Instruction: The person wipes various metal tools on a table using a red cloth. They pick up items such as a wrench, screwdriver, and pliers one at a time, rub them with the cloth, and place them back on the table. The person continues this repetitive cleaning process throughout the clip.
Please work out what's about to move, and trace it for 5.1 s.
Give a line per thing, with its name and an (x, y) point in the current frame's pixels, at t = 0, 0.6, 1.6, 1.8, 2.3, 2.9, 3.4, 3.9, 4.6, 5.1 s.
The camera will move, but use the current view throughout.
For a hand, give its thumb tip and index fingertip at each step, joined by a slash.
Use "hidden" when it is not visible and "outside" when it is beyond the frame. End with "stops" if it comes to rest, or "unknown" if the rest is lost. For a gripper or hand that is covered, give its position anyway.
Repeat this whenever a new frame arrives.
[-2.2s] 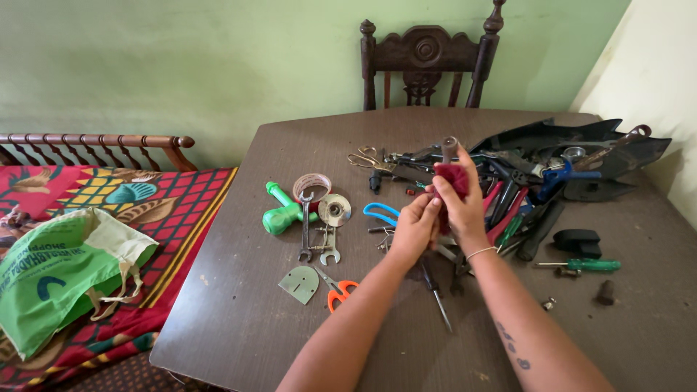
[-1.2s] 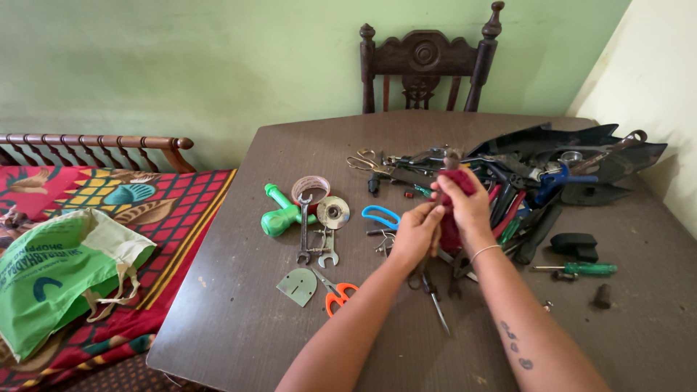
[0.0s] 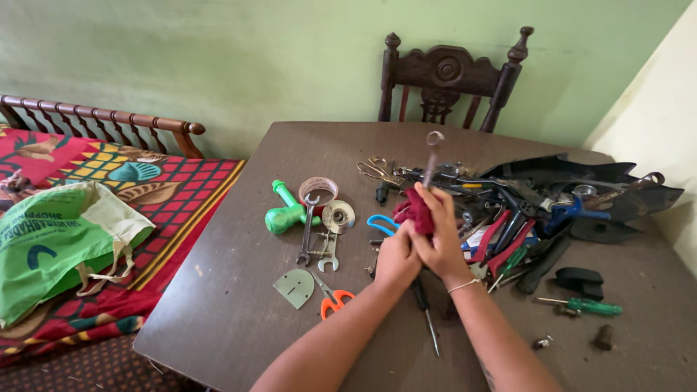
red cloth: (418, 210) (484, 187) (414, 207) (431, 199) (498, 211) (490, 213) (421, 213) (496, 208) (453, 214) (403, 224)
long metal ring wrench: (426, 183) (455, 225) (424, 186) (436, 188) (479, 244) (468, 237) (430, 192) (476, 244) (455, 207) (385, 204)
left hand: (421, 233)/(419, 227) (445, 253)/(435, 239) (416, 227)/(424, 228) (423, 232)/(423, 236) (466, 269)/(452, 271) (455, 254)/(459, 274) (418, 238)/(427, 240) (464, 266)/(457, 277) (436, 247)/(440, 257) (377, 204)/(384, 215)
right hand: (409, 223)/(422, 186) (476, 180)/(498, 157) (416, 214)/(422, 185) (418, 211)/(414, 191) (511, 188)/(511, 191) (526, 191)/(506, 179) (409, 218)/(423, 183) (512, 182)/(509, 184) (458, 196)/(481, 177) (397, 230)/(397, 213)

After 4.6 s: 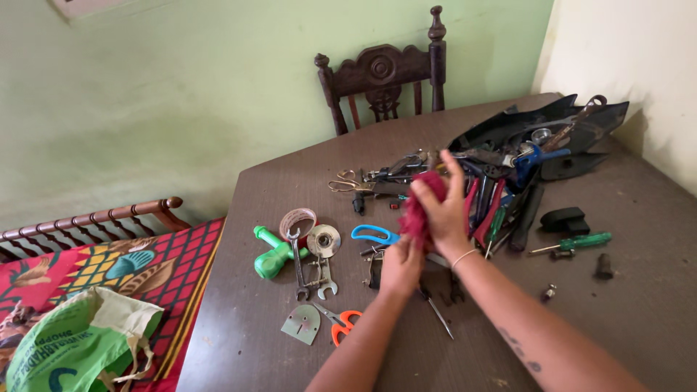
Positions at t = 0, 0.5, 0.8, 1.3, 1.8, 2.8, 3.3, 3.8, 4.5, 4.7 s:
red cloth: (421, 204) (376, 228) (394, 215) (427, 219) (433, 221) (430, 225) (409, 222) (407, 221) (379, 218) (368, 214)
long metal ring wrench: (425, 194) (357, 213) (298, 189) (297, 213) (304, 226) (313, 233) stops
black-handled screwdriver: (432, 304) (432, 304) (432, 304) (432, 304) (432, 304) (424, 303) (391, 203) (393, 215) (375, 209) (358, 199)
left hand: (420, 238)/(428, 246) (350, 215)/(361, 223) (317, 214)/(315, 209) (312, 236)/(296, 226) (316, 243)/(305, 236) (404, 298)/(411, 283) (388, 224)/(390, 222) (389, 221)/(392, 241) (373, 217)/(390, 232) (386, 228)/(387, 221)
right hand: (420, 185)/(437, 159) (373, 237)/(367, 220) (388, 213)/(387, 204) (413, 194)/(423, 192) (439, 178)/(438, 191) (433, 183)/(433, 195) (415, 186)/(411, 178) (394, 198)/(390, 193) (374, 218)/(371, 194) (356, 241)/(341, 218)

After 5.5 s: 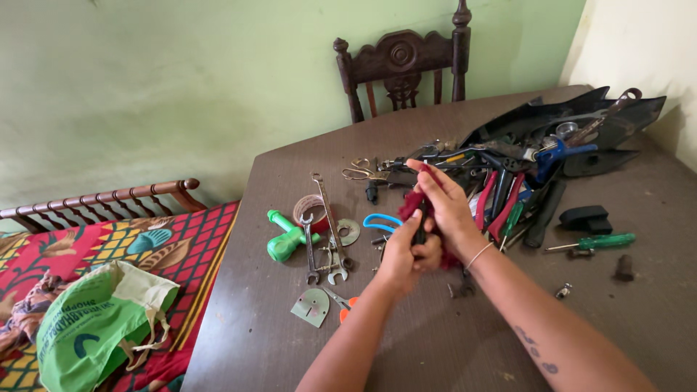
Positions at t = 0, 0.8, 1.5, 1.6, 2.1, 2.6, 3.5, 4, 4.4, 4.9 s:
red cloth: (416, 205) (424, 223) (420, 216) (431, 225) (429, 209) (393, 199) (447, 234) (399, 230) (403, 222) (436, 237)
black-handled screwdriver: (421, 215) (420, 216) (415, 207) (418, 207) (430, 213) (394, 203) (433, 207) (368, 190) (398, 185) (430, 198)
left hand: (413, 214)/(426, 232) (423, 229)/(416, 244) (417, 221)/(408, 232) (424, 215)/(427, 234) (418, 211)/(423, 251) (386, 209)/(405, 219) (439, 223)/(441, 220) (369, 203)/(377, 190) (401, 214)/(399, 192) (430, 221)/(423, 207)
right hand: (426, 178)/(414, 168) (424, 179)/(419, 196) (412, 187)/(412, 190) (420, 180)/(417, 193) (438, 169)/(428, 200) (397, 210)/(394, 171) (432, 174)/(421, 177) (381, 219)/(385, 177) (398, 203)/(397, 172) (434, 178)/(425, 173)

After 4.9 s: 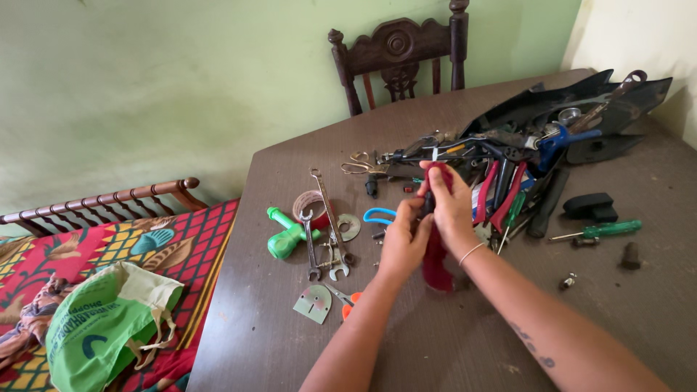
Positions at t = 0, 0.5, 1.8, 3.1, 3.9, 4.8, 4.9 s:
red cloth: (437, 232) (440, 232) (435, 225) (405, 212) (447, 204) stops
black-handled screwdriver: (430, 193) (422, 207) (417, 202) (376, 198) (322, 203) (321, 230) (321, 230)
left hand: (430, 216)/(423, 202) (414, 205)/(428, 222) (422, 212)/(423, 207) (377, 199)/(387, 198) (322, 202)/(312, 193) (387, 232)/(370, 226) (386, 234)/(372, 224)
right hand: (433, 171)/(423, 167) (432, 169)/(423, 187) (423, 175)/(412, 172) (391, 213)/(398, 199) (452, 167)/(454, 186) (448, 167)/(452, 182) (446, 168)/(450, 182)

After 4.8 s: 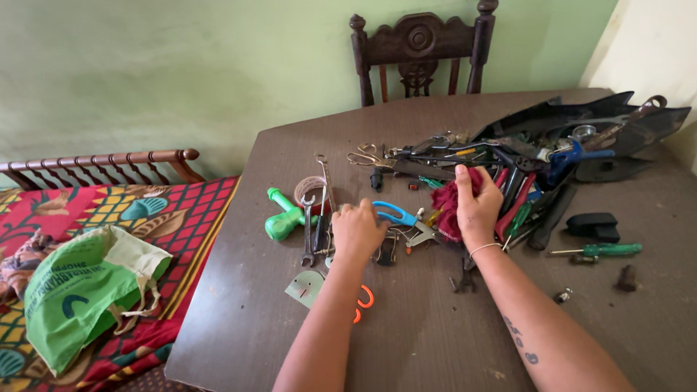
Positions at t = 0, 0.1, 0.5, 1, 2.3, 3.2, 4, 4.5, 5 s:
red cloth: (450, 204) (449, 203) (446, 205) (444, 207) (420, 212) (414, 201) (437, 219) (394, 215) (409, 210)
small slim metal tool: hidden hidden hidden (389, 215) (396, 196) (398, 200) (425, 203) (387, 180) (409, 177)
left hand: (387, 224)/(371, 216) (385, 226)/(373, 213) (383, 226)/(382, 215) (389, 194)/(378, 189) (402, 194)/(400, 180) (410, 214)/(400, 189) (435, 214)/(428, 201) (383, 189)/(390, 185) (393, 190)/(409, 180)
right hand: (461, 167)/(461, 183) (458, 168)/(459, 183) (454, 170)/(456, 186) (455, 171)/(455, 186) (414, 187)/(410, 191) (403, 199)/(414, 166) (450, 172)/(439, 182) (395, 197)/(392, 175) (404, 202)/(426, 158)

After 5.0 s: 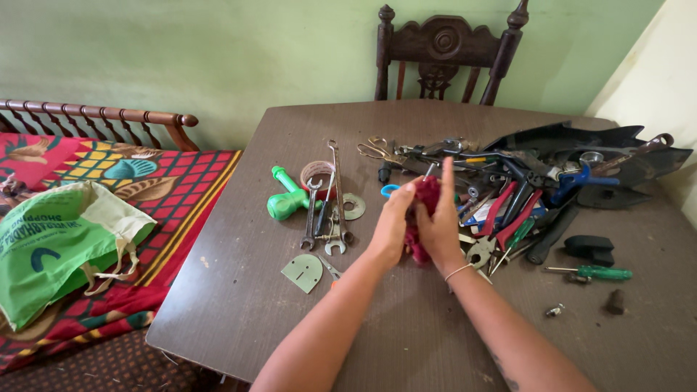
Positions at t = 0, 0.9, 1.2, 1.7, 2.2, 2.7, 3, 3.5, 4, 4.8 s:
red cloth: (423, 209) (434, 219) (432, 216) (429, 225) (428, 226) (436, 227) (439, 229) (438, 233) (433, 231) (434, 220)
small slim metal tool: (426, 176) (432, 189) (424, 187) (426, 189) (428, 183) (426, 194) (428, 197) (429, 202) (433, 190) (422, 196)
left hand: (408, 188)/(424, 179) (418, 190)/(430, 208) (413, 190)/(421, 202) (426, 203)/(417, 199) (421, 198)/(418, 189) (417, 191)/(421, 212) (421, 188)/(414, 219) (424, 193)/(441, 210) (434, 213)/(431, 204) (426, 205)/(421, 199)
right hand: (418, 201)/(447, 159) (449, 188)/(436, 191) (429, 193)/(425, 171) (435, 188)/(424, 184) (431, 186)/(421, 179) (443, 185)/(425, 185) (447, 188)/(427, 184) (450, 178)/(432, 184) (437, 183)/(433, 175) (428, 184)/(443, 159)

